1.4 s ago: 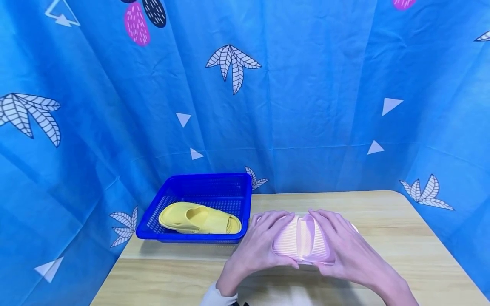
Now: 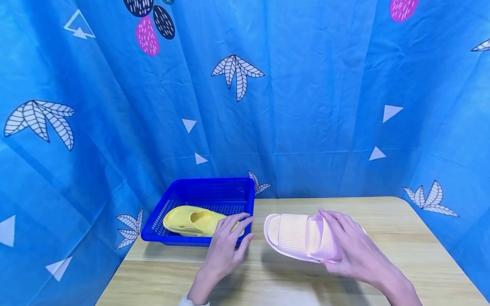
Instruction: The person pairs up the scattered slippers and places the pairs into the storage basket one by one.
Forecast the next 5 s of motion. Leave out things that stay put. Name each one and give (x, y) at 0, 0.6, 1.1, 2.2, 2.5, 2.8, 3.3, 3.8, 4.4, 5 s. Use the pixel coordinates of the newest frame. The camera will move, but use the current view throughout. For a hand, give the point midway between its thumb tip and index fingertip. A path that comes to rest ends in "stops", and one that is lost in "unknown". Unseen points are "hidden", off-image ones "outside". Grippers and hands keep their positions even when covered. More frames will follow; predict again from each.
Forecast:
left hand: (251, 227) (236, 224) (222, 222) (193, 226) (187, 228) (183, 230) (179, 234) stops

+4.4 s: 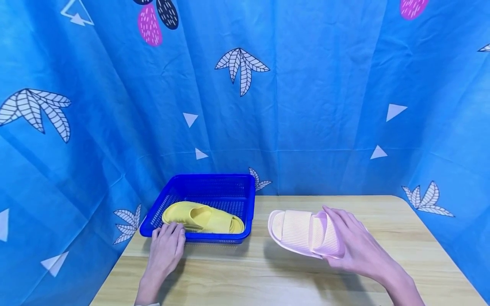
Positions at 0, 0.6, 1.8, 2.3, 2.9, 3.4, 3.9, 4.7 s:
nested pair of pink slippers: (316, 234) (312, 229) (296, 211) (283, 206) (274, 199) (266, 194) (259, 191) (244, 188)
right hand: (322, 233) (319, 228) (302, 210) (290, 204) (280, 197) (272, 193) (264, 188) (249, 185)

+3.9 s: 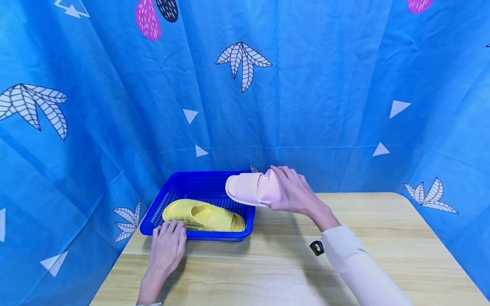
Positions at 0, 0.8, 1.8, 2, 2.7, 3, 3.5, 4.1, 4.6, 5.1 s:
nested pair of pink slippers: (261, 189) (246, 186) (231, 183) (228, 184) (221, 186) (219, 186) (216, 189) (216, 196) stops
right hand: (267, 186) (251, 183) (236, 180) (233, 180) (225, 181) (221, 181) (217, 185) (217, 193) (216, 195) (215, 197)

